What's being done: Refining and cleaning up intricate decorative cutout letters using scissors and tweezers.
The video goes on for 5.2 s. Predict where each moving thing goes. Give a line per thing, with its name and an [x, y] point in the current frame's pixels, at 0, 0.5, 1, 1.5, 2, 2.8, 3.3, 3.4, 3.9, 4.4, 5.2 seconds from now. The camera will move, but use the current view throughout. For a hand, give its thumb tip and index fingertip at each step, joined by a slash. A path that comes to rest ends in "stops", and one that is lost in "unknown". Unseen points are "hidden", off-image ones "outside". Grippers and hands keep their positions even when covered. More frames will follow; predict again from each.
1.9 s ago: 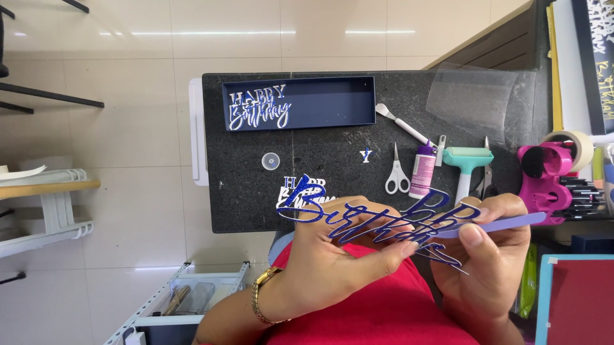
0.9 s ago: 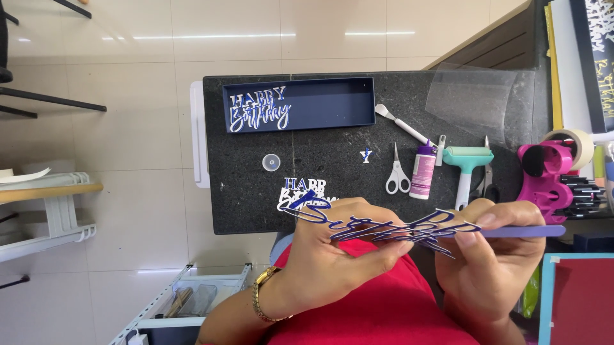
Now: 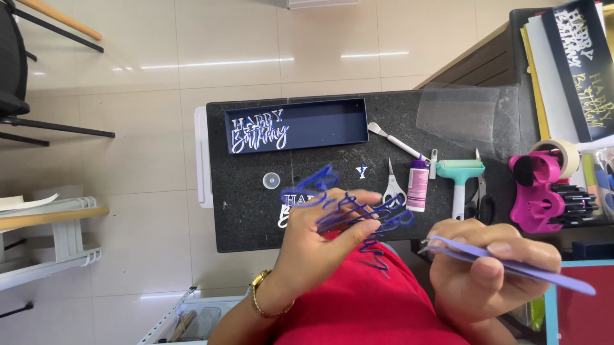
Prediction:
blue Birthday lettering cutout: [353, 213] [325, 167] stops
purple tweezers: [507, 265] [499, 223] [495, 277] [435, 293] [437, 298] [474, 314] [479, 301] [479, 305] [466, 295] [459, 276] [457, 286]
left hand: [373, 220]/[374, 198] [334, 173]/[320, 160] [384, 228]/[392, 215] [404, 273]/[408, 272] [406, 281]/[409, 278] [400, 273]/[397, 278] [401, 277]/[402, 273] [398, 278]/[398, 274] [391, 263]/[389, 261] [380, 262]/[380, 260] [381, 283]/[379, 272]
right hand: [492, 263]/[503, 251] [494, 215]/[486, 220] [471, 275]/[481, 264] [433, 315]/[456, 319] [434, 315]/[457, 324] [460, 329]/[468, 301] [463, 314]/[466, 286] [461, 318]/[466, 289] [441, 305]/[444, 282] [432, 280]/[423, 268] [452, 289]/[425, 276]

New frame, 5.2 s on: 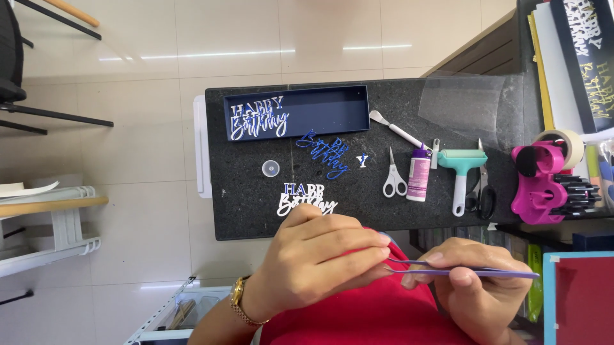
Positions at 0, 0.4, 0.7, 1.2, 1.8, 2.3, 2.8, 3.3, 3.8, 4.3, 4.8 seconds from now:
blue Birthday lettering cutout: [325, 153] [325, 153] [325, 153] [325, 153] [325, 153] [326, 152] [329, 161] [352, 155] [381, 193] [379, 207] [381, 208]
purple tweezers: [460, 270] [428, 291] [379, 326] outside [333, 328] [365, 168] [376, 173] [424, 191] [487, 208] [471, 208] [480, 217]
left hand: [384, 264]/[382, 254] [339, 280]/[344, 273] [300, 298]/[299, 294] [244, 317]/[254, 307] [204, 250]/[202, 264] [268, 262]/[265, 233] [319, 151]/[302, 156] [354, 153]/[356, 144] [393, 202]/[400, 191] [404, 216]/[403, 201] [404, 217]/[403, 202]
right hand: [456, 272]/[428, 261] [426, 296]/[403, 278] [371, 328]/[357, 307] outside/[315, 323] [322, 313]/[318, 321] [347, 174]/[353, 176] [352, 181]/[352, 181] [416, 192]/[409, 197] [469, 217]/[469, 211] [449, 221]/[450, 213] [449, 227]/[453, 218]

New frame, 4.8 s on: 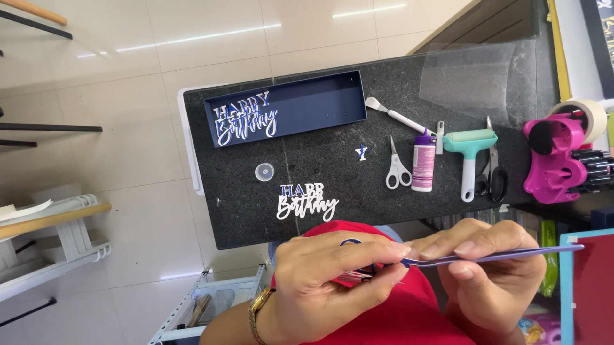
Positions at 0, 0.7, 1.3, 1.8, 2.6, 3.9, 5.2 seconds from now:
blue Birthday lettering cutout: [374, 264] [374, 261] [380, 263] [383, 276] [386, 273] [393, 273] [399, 273]
purple tweezers: [494, 256] [509, 266] [508, 285] [475, 321] [467, 317] [508, 293] [517, 287]
left hand: [403, 263]/[400, 250] [398, 259]/[399, 249] [398, 259]/[401, 251] [408, 267]/[403, 259] [411, 269]/[403, 266] [411, 268]/[400, 263] [411, 266]/[403, 257]
right hand: [456, 266]/[461, 256] [453, 266]/[460, 260] [436, 252]/[430, 243] [416, 267]/[423, 255] [420, 271]/[424, 255] [437, 272]/[419, 262] [431, 269]/[418, 262]

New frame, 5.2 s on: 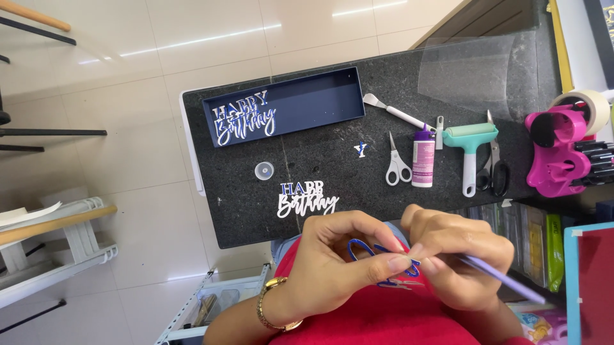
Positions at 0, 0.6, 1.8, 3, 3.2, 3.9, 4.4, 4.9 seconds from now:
blue Birthday lettering cutout: [386, 264] [381, 261] [393, 262] [360, 222] [348, 214] [338, 208] [333, 225] [335, 238]
purple tweezers: [487, 269] [487, 272] [482, 239] hidden [373, 177] [361, 189] stops
small white scissors: [396, 162] [396, 162] [396, 162] [396, 162] [396, 162] [398, 166] [407, 181] outside
pink glue bottle with purple top: [423, 158] [423, 158] [423, 158] [423, 158] [423, 158] [433, 163] [427, 174] [427, 174]
left hand: [405, 260]/[396, 251] [402, 258]/[394, 252] [407, 256]/[409, 247] [360, 211]/[370, 202] [348, 216]/[353, 192] [331, 206]/[340, 195] [332, 226]/[330, 212] [363, 301]/[364, 297]
right hand: [423, 261]/[411, 255] [418, 261]/[413, 256] [422, 258]/[415, 254] [392, 180]/[388, 178] [374, 177]/[372, 169] [394, 180]/[403, 172] [403, 194]/[406, 183] [449, 294]/[449, 265]

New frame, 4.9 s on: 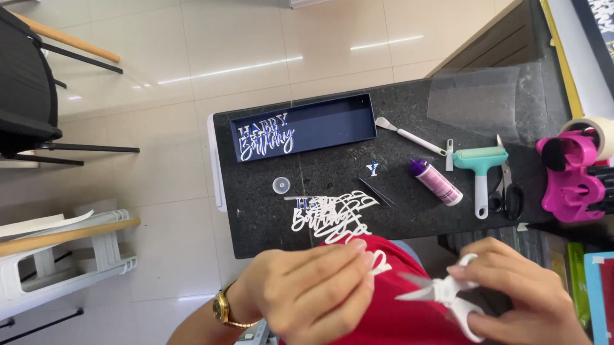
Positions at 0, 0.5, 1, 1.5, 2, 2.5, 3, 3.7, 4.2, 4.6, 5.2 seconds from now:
blue Birthday lettering cutout: [345, 225] [342, 228] [342, 228] [351, 236] [368, 224] [367, 201] [368, 232] [366, 234] [363, 237] [372, 231] [376, 227]
small white scissors: [444, 291] [424, 275] [430, 275] [447, 242] [495, 196] [409, 290] [395, 263] [386, 277] [384, 265] [382, 259] [381, 244]
left hand: [368, 278]/[369, 278] [367, 283]/[371, 287] [366, 279]/[370, 285] [363, 305]/[370, 301] [323, 215]/[312, 213] [335, 223]/[328, 219] [353, 239]/[344, 229] [346, 238]/[353, 234] [361, 243]/[357, 230] [369, 243]/[364, 229] [376, 238]/[372, 221]
right hand: [455, 300]/[455, 270] [453, 297]/[452, 269] [462, 299]/[462, 263] [443, 278]/[446, 236] [472, 219]/[483, 183] [419, 317]/[412, 272] [451, 272]/[421, 241] [441, 323]/[402, 284] [435, 319]/[400, 278] [427, 318]/[395, 277] [427, 304]/[398, 265]

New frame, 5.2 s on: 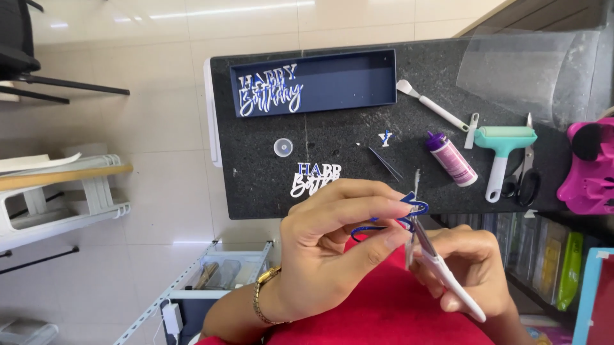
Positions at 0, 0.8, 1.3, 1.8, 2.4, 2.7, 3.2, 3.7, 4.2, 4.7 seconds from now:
blue Birthday lettering cutout: [405, 218] [391, 217] [405, 219] [406, 219] [406, 219] [404, 220] [401, 222] stops
left hand: [401, 230]/[402, 211] [396, 230]/[378, 191] [409, 232]/[387, 173] [415, 233]/[390, 175] [416, 234]/[388, 175] [413, 235]/[387, 173] [411, 238]/[384, 171] [412, 239]/[389, 166] stops
right hand: [448, 306]/[415, 256] [450, 300]/[415, 249] [448, 295]/[416, 245] [449, 293]/[418, 255] [451, 297]/[420, 257] [453, 298]/[416, 248] [455, 297]/[420, 251] [458, 298]/[430, 262] [457, 295]/[422, 248] [457, 298]/[423, 252]

